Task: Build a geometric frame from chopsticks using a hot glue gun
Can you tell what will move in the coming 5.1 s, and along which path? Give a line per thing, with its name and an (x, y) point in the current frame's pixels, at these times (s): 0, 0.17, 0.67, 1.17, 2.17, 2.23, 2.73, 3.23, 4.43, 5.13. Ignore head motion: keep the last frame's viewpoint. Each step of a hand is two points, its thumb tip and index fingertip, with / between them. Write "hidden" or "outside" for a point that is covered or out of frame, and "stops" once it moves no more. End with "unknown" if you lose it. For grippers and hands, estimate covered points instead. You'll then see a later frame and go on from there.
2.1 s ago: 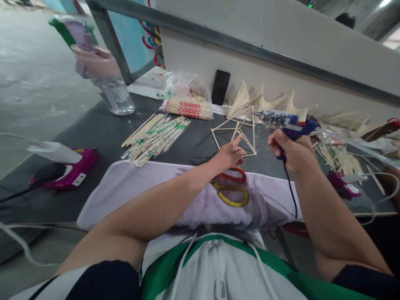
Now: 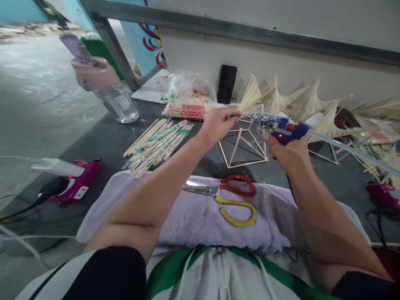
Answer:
blue hot glue gun: (284, 129) (287, 128) (287, 128) (285, 128) (333, 127) (341, 134) (309, 162) (311, 166) stops
single wooden chopstick: (242, 117) (242, 116) (242, 116) (242, 117) (227, 119) (225, 118) (225, 134) (225, 139) (240, 132) (243, 131)
left hand: (238, 119)/(243, 118) (238, 119)/(243, 119) (237, 120)/(243, 119) (237, 120)/(243, 119) (223, 123)/(227, 115) (220, 123)/(224, 115) (220, 139)/(221, 136) (221, 144)/(223, 143) (245, 146)/(240, 153) (248, 146)/(242, 153)
right hand: (262, 134)/(270, 139) (263, 133)/(272, 142) (263, 131)/(272, 139) (265, 133)/(271, 139) (340, 131)/(311, 145) (344, 135)/(319, 149) (313, 152)/(303, 158) unknown

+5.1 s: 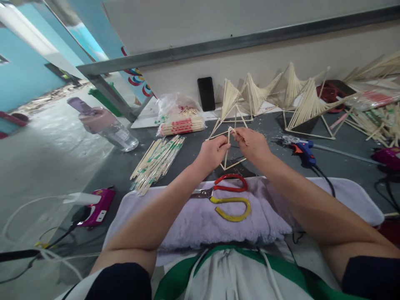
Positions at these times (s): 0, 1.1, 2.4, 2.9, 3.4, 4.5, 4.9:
left hand: (229, 146)/(224, 153) (227, 147)/(225, 154) (226, 129)/(230, 128) (225, 130)/(233, 126) (226, 132)/(231, 128) (228, 135)/(234, 127) (229, 135)/(234, 128)

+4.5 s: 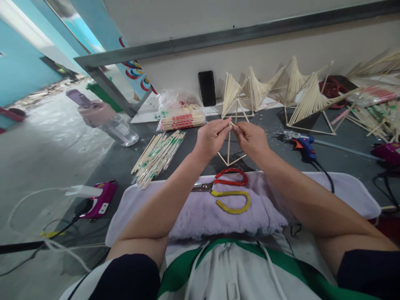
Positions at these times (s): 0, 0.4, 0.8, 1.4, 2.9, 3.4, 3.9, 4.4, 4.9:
right hand: (232, 127)/(234, 136) (233, 126)/(234, 136) (233, 127)/(234, 136) (233, 126)/(234, 135) (232, 127)/(226, 126) (232, 126)/(226, 124) stops

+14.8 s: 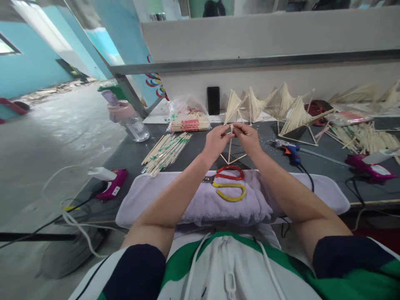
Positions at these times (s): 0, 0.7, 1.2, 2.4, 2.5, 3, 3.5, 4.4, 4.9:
chopstick pyramid frame: (231, 147) (218, 146) stops
single wooden chopstick: (226, 133) (212, 132) (211, 133) (211, 132) (211, 132) (207, 134) (209, 132) stops
left hand: (231, 135)/(232, 127) (219, 136)/(223, 129) (218, 136)/(220, 128) (217, 138)/(217, 123) (215, 138)/(215, 122) (188, 127)/(189, 123) (213, 133)/(214, 127) (217, 133)/(217, 129) (215, 133)/(215, 126)
right hand: (234, 130)/(230, 127) (220, 131)/(217, 127) (216, 131)/(215, 128) (215, 129)/(216, 128) (215, 129)/(216, 128) (216, 129)/(217, 128) (215, 129)/(217, 128) (216, 128)/(217, 128) (221, 123)/(221, 119)

